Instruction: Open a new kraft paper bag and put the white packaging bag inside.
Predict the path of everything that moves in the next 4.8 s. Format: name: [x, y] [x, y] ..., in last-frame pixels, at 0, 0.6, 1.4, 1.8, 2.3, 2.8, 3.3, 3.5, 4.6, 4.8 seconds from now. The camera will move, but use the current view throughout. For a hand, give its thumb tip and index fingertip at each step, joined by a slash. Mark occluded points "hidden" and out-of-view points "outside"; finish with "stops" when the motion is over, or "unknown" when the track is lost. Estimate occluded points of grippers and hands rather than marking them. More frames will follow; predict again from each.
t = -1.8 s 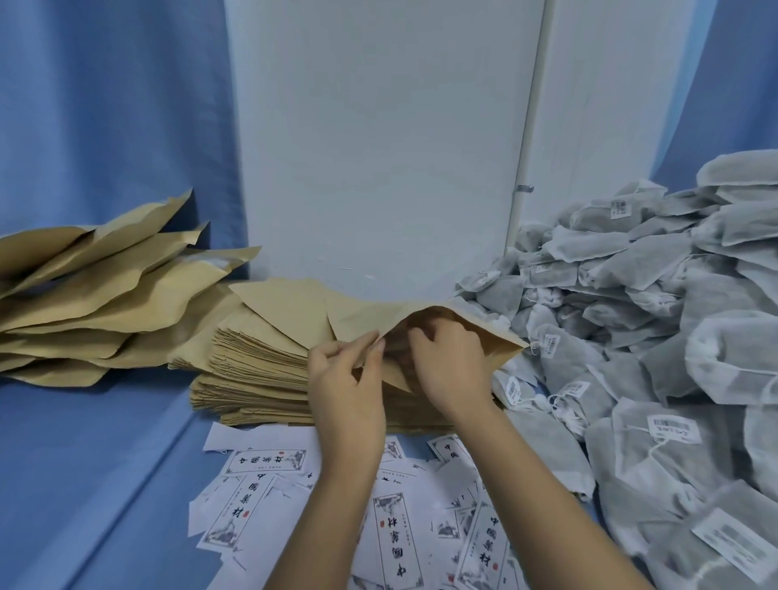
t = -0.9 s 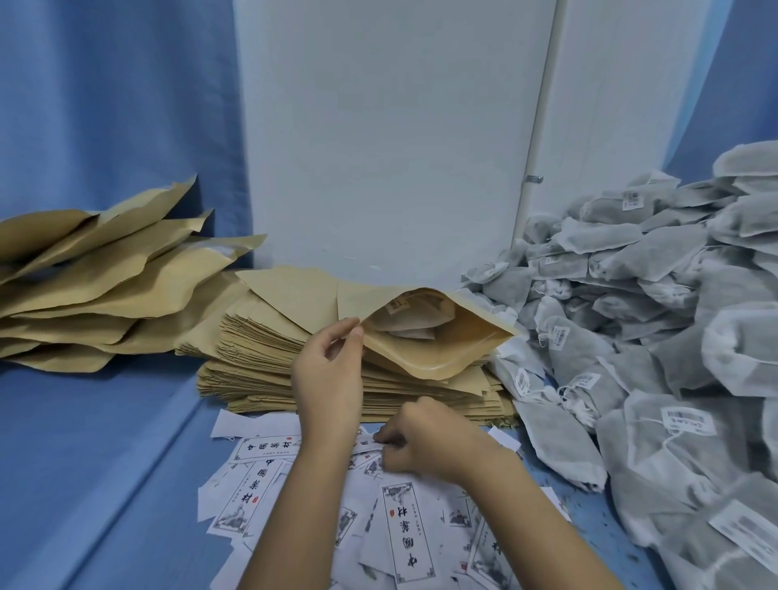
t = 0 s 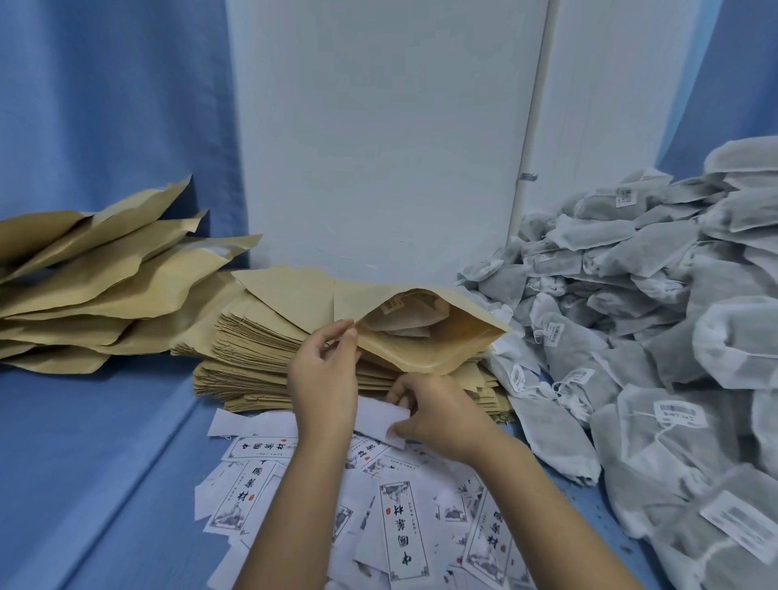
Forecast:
kraft paper bag: [416, 320] [413, 312] [418, 311] [417, 312] [419, 319] [423, 322] [419, 322] [416, 323] [399, 325] [392, 325]
white printed paper label: [381, 420] [399, 356] hidden hidden hidden hidden hidden hidden hidden hidden
white mesh pouch: [407, 311] [404, 311] [411, 310] [416, 310] [443, 321] [453, 326] hidden hidden hidden hidden
left hand: [349, 328]/[355, 317] [344, 329]/[352, 320] [372, 328]/[379, 319] [371, 322]/[370, 316] [386, 348]/[377, 361] [379, 354]/[373, 370] [379, 353]/[368, 365] [376, 351]/[365, 360] [375, 351]/[379, 361] [369, 350]/[363, 363]
right hand: [390, 429]/[384, 408] [432, 338]/[422, 336] [408, 328]/[394, 328] [392, 327]/[394, 366] [382, 343]/[376, 368] [387, 350]/[382, 372] [397, 353]/[403, 367] [407, 348]/[414, 364] [392, 352]/[393, 372] [397, 360]/[406, 375]

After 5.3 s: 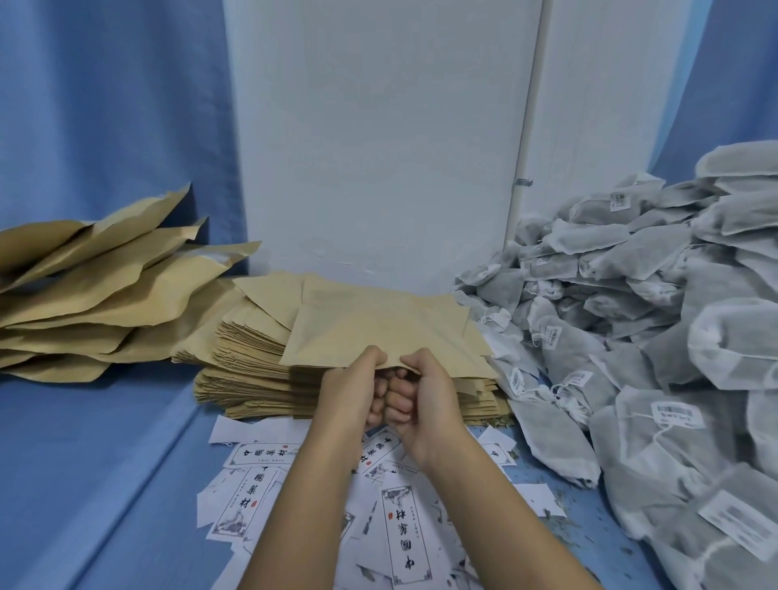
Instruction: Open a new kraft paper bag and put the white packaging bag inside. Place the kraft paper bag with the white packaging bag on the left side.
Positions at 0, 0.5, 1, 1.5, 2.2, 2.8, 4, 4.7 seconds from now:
kraft paper bag: [383, 328] [351, 326] [342, 324] [336, 325] [372, 333] [366, 332] [185, 189] [118, 204]
left hand: [382, 357]/[384, 375] [374, 357]/[368, 368] [379, 361]/[386, 375] [394, 367]/[398, 385] [388, 360]/[398, 389] [322, 359]/[331, 381] [129, 210]/[130, 204] [118, 231]/[121, 237]
right hand: [401, 360]/[406, 376] [412, 366]/[426, 376] [409, 367]/[423, 377] [405, 369]/[406, 385] [415, 360]/[413, 373] [416, 367]/[414, 373] [229, 241]/[237, 219] [174, 239]/[171, 239]

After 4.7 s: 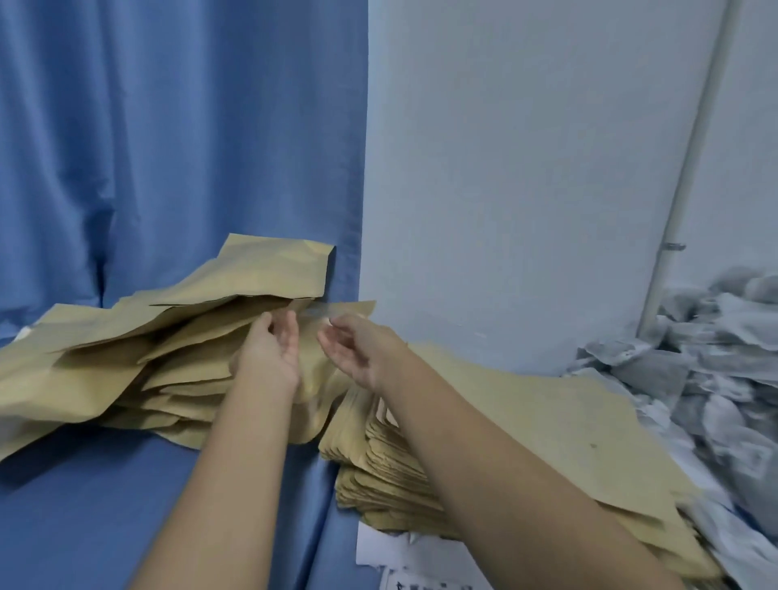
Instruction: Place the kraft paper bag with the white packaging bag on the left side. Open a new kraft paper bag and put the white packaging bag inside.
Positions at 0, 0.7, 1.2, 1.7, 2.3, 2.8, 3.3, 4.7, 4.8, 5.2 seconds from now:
kraft paper bag: [553, 426] [517, 433] [470, 299] [527, 452] [526, 437] [524, 436] [527, 439] [519, 426] [522, 431] [517, 434]
left hand: [276, 310]/[277, 314] [428, 456]/[429, 469] [486, 421]/[488, 370] [452, 474]/[466, 426] [612, 535]/[595, 497] [579, 518]/[586, 496] [593, 509]/[590, 496] [493, 503]/[518, 485] [496, 514]/[524, 506] [498, 494]/[432, 413]
right hand: [326, 319]/[327, 322] [563, 513]/[521, 479] [598, 524]/[575, 476] [601, 517]/[583, 500] [609, 531]/[587, 505] [588, 523]/[590, 511] [602, 544]/[609, 538] [637, 530]/[578, 461] [659, 526]/[608, 453] [646, 515]/[658, 454]

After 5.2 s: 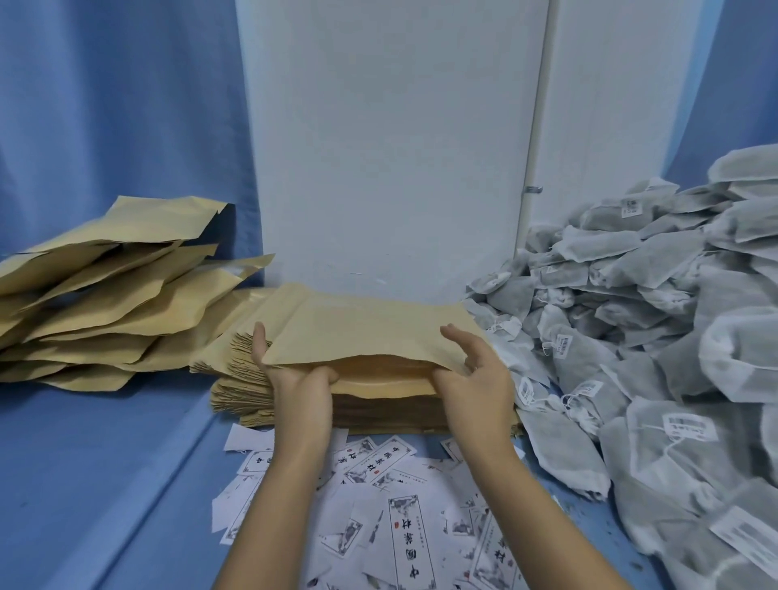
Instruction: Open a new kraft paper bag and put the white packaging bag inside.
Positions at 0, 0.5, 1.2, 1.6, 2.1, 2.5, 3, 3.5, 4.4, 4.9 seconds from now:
kraft paper bag: [371, 341] [392, 342] [419, 318] [434, 318] [424, 293] [371, 252] [396, 309] [416, 318] [426, 326] [432, 328]
white mesh pouch: [524, 380] [524, 380] [516, 357] [512, 357] [527, 324] [477, 326] [426, 330] [458, 339] hidden hidden
left hand: [328, 374]/[272, 317] [362, 343]/[365, 311] [361, 310]/[355, 292] [367, 306]/[368, 297] [347, 291]/[352, 283] [301, 256]/[299, 241] [372, 303]/[369, 286] [386, 321]/[382, 303] [397, 328]/[389, 309] [406, 330]/[398, 310]
right hand: [435, 372]/[437, 323] [456, 322]/[464, 318] [504, 369]/[497, 380] [494, 371]/[515, 334] [534, 333]/[522, 308] [514, 303]/[508, 323] [444, 327]/[435, 307] [398, 339]/[375, 336] [435, 324]/[427, 335] [439, 335]/[435, 347]

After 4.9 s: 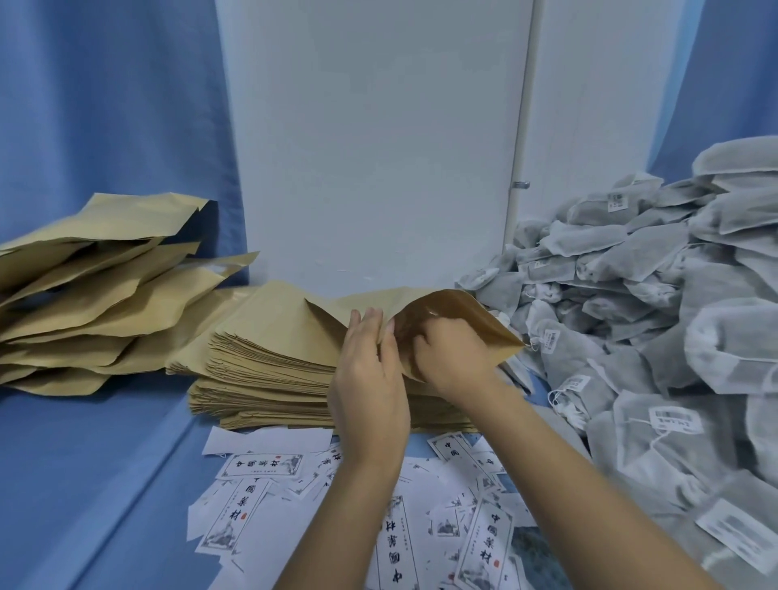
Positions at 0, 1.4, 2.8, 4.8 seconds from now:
kraft paper bag: [416, 324] [431, 308] [383, 278] [407, 321]
white mesh pouch: hidden [413, 304] [371, 272] hidden
white mesh pouch: hidden hidden [492, 288] [436, 318]
left hand: [389, 326]/[381, 306] [359, 301]/[358, 289] [299, 275]/[300, 264] [381, 329]/[375, 308]
right hand: [424, 331]/[420, 344] [521, 332]/[512, 307] [496, 287]/[497, 282] [400, 324]/[387, 325]

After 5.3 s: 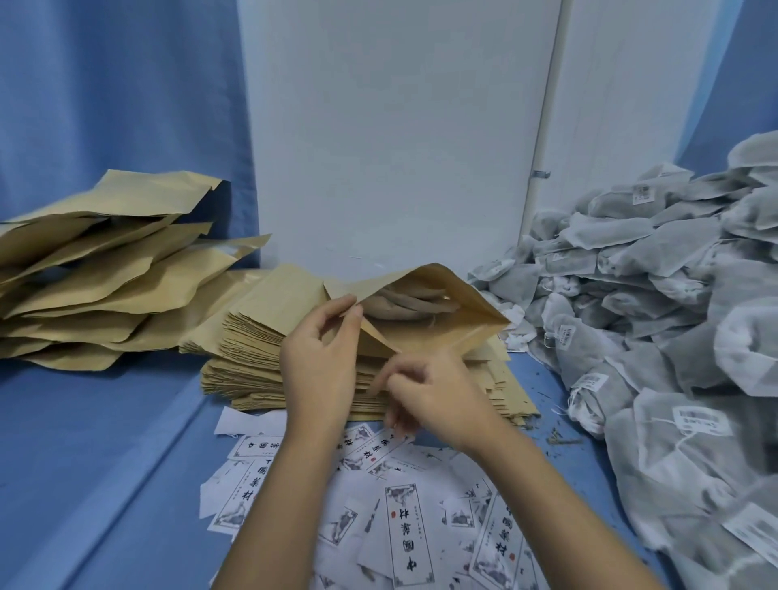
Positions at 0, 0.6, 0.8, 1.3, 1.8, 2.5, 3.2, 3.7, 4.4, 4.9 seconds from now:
kraft paper bag: [416, 310] [412, 315] [415, 318] [415, 319] [415, 320] [404, 317] [414, 310] [434, 321] [428, 324] [425, 326]
white mesh pouch: [407, 303] [404, 305] [409, 307] [408, 308] [407, 308] [392, 304] [421, 309] [443, 313] hidden hidden
white printed paper label: [377, 449] [372, 448] [371, 451] [368, 448] [374, 446] [414, 320] hidden hidden hidden hidden
left hand: [355, 306]/[357, 295] [349, 308]/[356, 298] [357, 311]/[363, 301] [352, 314]/[360, 304] [353, 316]/[360, 304] [349, 316]/[356, 304] [352, 308]/[361, 299] [352, 299]/[386, 327] [375, 345]/[375, 359] [381, 349]/[365, 359]
right hand: [387, 383]/[368, 401] [387, 451]/[369, 420] [388, 441]/[373, 422] [377, 442]/[372, 420] [399, 452]/[380, 429] [454, 314]/[443, 304] [406, 310]/[405, 319] [386, 316]/[371, 355] [391, 348]/[393, 367] [406, 350]/[415, 364]

